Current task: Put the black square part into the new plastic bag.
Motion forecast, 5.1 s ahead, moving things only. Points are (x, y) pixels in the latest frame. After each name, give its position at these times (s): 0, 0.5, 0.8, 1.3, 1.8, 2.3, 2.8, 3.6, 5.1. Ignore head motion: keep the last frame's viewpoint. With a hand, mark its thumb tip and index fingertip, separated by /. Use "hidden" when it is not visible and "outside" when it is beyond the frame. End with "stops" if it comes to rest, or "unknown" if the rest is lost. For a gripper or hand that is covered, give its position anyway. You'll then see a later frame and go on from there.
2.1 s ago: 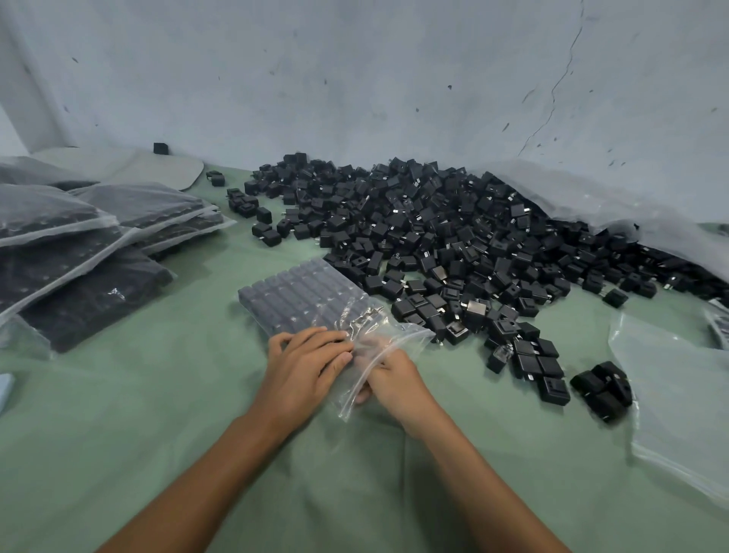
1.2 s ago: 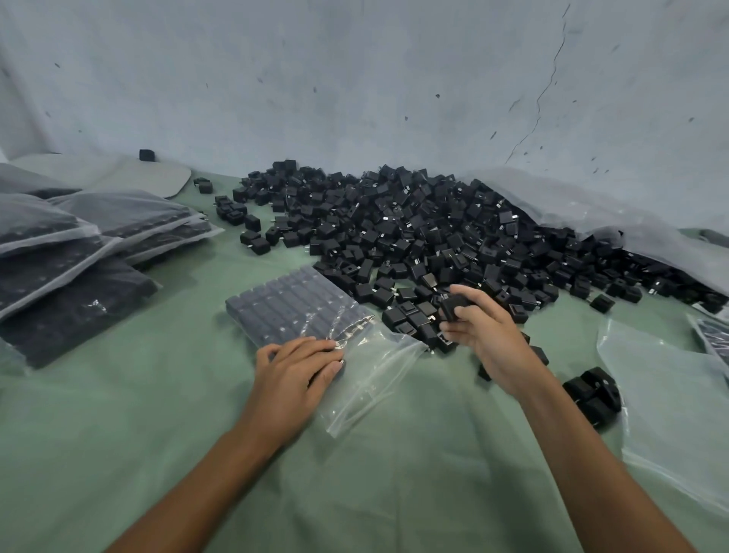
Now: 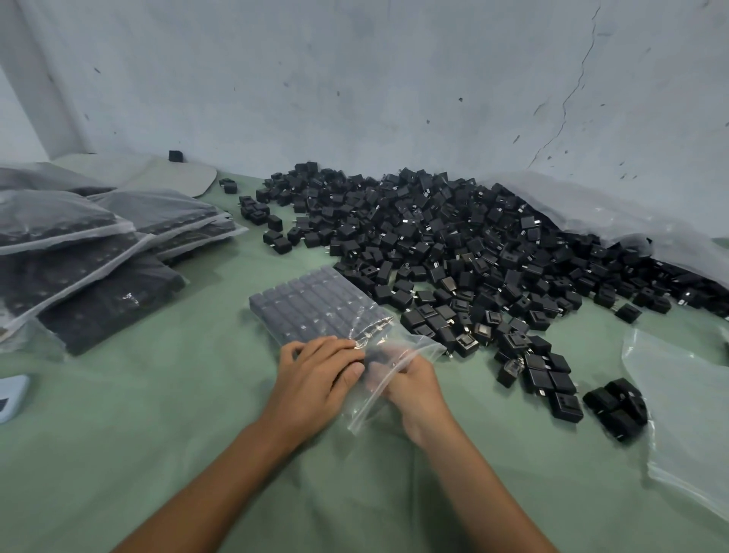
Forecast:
black square plug adapter: (509, 373) (509, 373) (509, 373) (509, 373) (509, 373) (509, 373) (511, 375) (483, 368) (413, 370)
left hand: (354, 362)/(362, 354) (398, 390)/(386, 364) (391, 377)/(389, 379) (375, 388)/(376, 387) (369, 382)/(374, 382) (370, 380)/(370, 385) (353, 366)/(365, 361) (365, 368)/(367, 362) (390, 359)/(389, 355)
right hand: (369, 369)/(363, 355) (372, 368)/(366, 350) (385, 376)/(370, 363) (376, 419)/(369, 410) (345, 419)/(327, 399) (363, 425)/(355, 413) (518, 381)/(494, 353) (483, 354)/(454, 341) (399, 379)/(395, 363)

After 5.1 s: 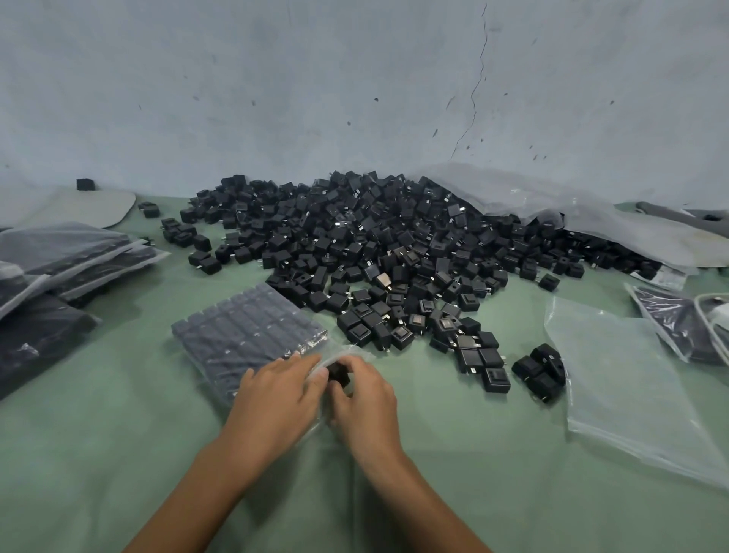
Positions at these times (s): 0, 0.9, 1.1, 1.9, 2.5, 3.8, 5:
black square plug adapter: (496, 380) (496, 380) (496, 380) (496, 380) (496, 380) (400, 371) (337, 371)
left hand: (319, 366)/(321, 361) (315, 389)/(323, 359) (315, 389)/(324, 361) (320, 393)/(321, 364) (318, 385)/(320, 346) (315, 385)/(319, 346) (313, 376)/(321, 358)
right hand: (333, 383)/(328, 368) (332, 372)/(327, 358) (325, 376)/(323, 355) (326, 384)/(322, 360) (328, 382)/(324, 369) (411, 361)/(395, 354) (341, 376)/(345, 358)

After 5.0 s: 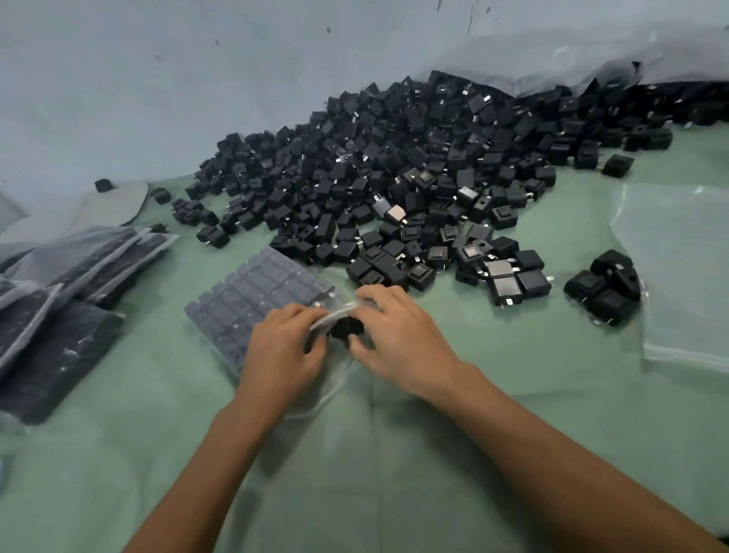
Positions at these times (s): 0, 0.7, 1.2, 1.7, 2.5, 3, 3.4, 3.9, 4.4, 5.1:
small bunch of black plug adapters: (605, 287) (605, 287) (605, 287) (605, 287) (605, 287) (605, 287) (605, 287) (605, 287) (603, 288) (467, 280)
left hand: (323, 337)/(330, 317) (324, 335)/(323, 310) (322, 335)/(323, 311) (321, 337)/(324, 324) (320, 347)/(324, 329) (301, 345)/(260, 304) (303, 339)/(269, 296) (310, 336)/(326, 303) stops
right hand: (350, 334)/(355, 313) (344, 327)/(357, 317) (349, 323)/(360, 321) (350, 332)/(355, 317) (351, 338)/(355, 332) (346, 338)/(348, 331) (340, 343)/(347, 344) (494, 281)/(486, 277) (654, 271)/(616, 241) (465, 247)/(473, 240)

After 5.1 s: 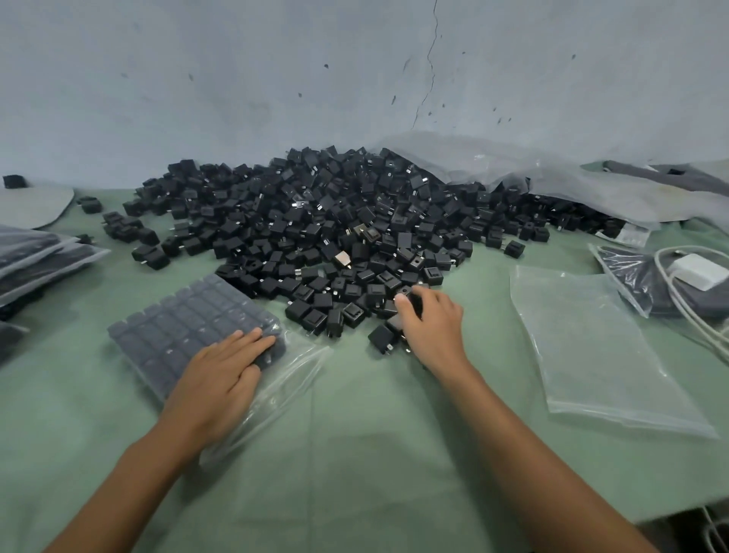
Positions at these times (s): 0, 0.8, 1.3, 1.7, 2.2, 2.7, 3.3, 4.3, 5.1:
black square plug adapter: (383, 339) (358, 369) (347, 373) (304, 360) (300, 351) (299, 353) (296, 350) hidden hidden
left hand: (251, 362)/(270, 330) (295, 371)/(286, 325) (284, 355)/(289, 326) (275, 338)/(286, 341) (289, 335)/(295, 344) (280, 362)/(289, 335) (274, 354)/(279, 333) (299, 371)/(304, 365) (296, 384)/(304, 367)
right hand: (402, 296)/(408, 292) (405, 315)/(404, 305) (340, 381)/(330, 364) (303, 374)/(304, 354) (297, 365)/(317, 338) (291, 358)/(302, 338) (292, 355)/(303, 343) (298, 343)/(308, 345) (299, 360)/(304, 353)

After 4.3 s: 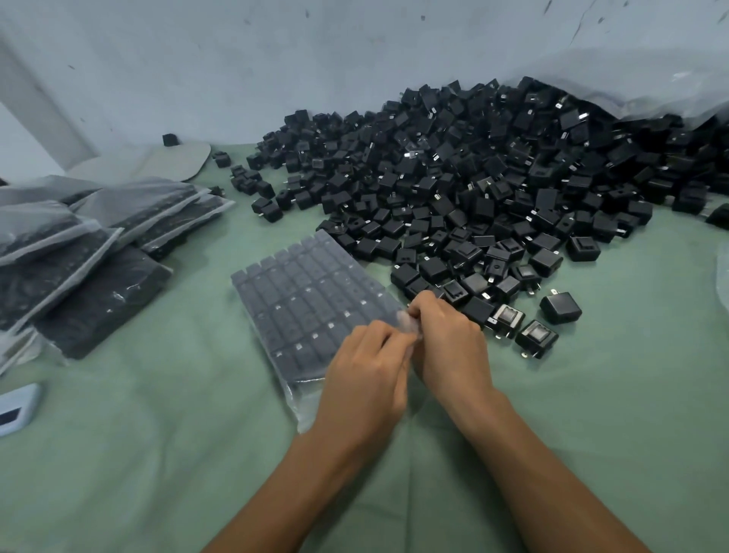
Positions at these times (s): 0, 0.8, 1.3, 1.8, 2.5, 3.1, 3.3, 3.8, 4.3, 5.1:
clear zip bag with rows of black adapters: (321, 315) (317, 316) (303, 306) (291, 314) (289, 321) (284, 332) stops
black square plug adapter: (478, 311) (478, 311) (478, 311) (478, 311) (478, 311) (469, 309) (477, 308) (358, 416) hidden hidden
left hand: (405, 349)/(410, 342) (400, 362)/(411, 345) (347, 347)/(357, 324) (346, 358)/(356, 348) (321, 399)/(324, 378) (297, 429)/(288, 429) (297, 431)/(285, 431) (285, 415)/(281, 422) (278, 434)/(285, 432) (281, 442)/(278, 442)
right hand: (404, 315)/(415, 318) (405, 334)/(409, 327) (364, 388)/(351, 378) (360, 428)/(350, 415) (377, 415)/(375, 406) (465, 314)/(473, 284) (471, 309)/(473, 291) (373, 407)/(351, 387) (286, 408)/(292, 389) (313, 416)/(268, 418)

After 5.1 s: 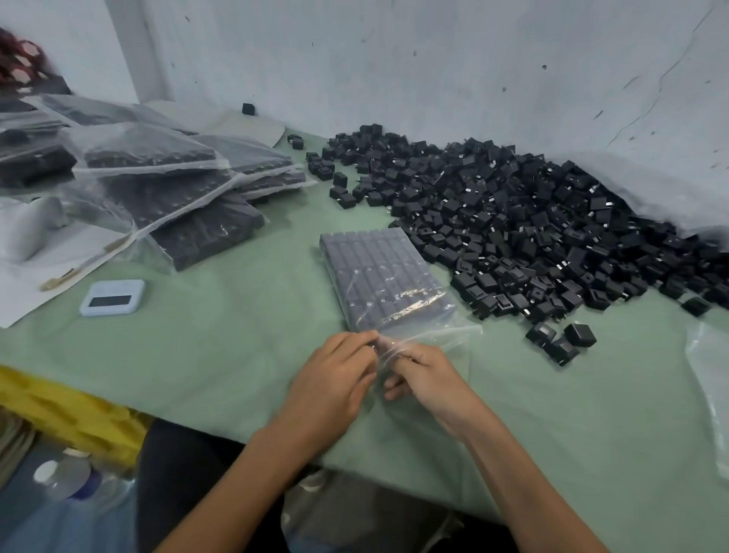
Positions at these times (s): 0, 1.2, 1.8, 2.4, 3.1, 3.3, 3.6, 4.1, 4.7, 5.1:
black square plug adapter: (541, 335) (549, 338) (427, 372) (396, 350) (408, 351) (406, 350) (405, 351) (406, 354) (405, 356) (406, 350)
left hand: (371, 375)/(372, 373) (365, 378)/(373, 344) (374, 355)/(371, 354) (366, 353)/(369, 355) (367, 373)/(352, 330) (365, 377)/(373, 338) (365, 380)/(375, 345) (365, 381)/(376, 345) (371, 367)/(379, 349) (372, 368)/(379, 341)
right hand: (393, 363)/(368, 353) (556, 329)/(553, 341) (423, 376)/(422, 358) (388, 365)/(389, 351) (392, 338)/(398, 345) (397, 338)/(393, 333) (388, 346)/(389, 320) (388, 346)/(393, 342) (389, 350)/(379, 331) (397, 348)/(393, 340)

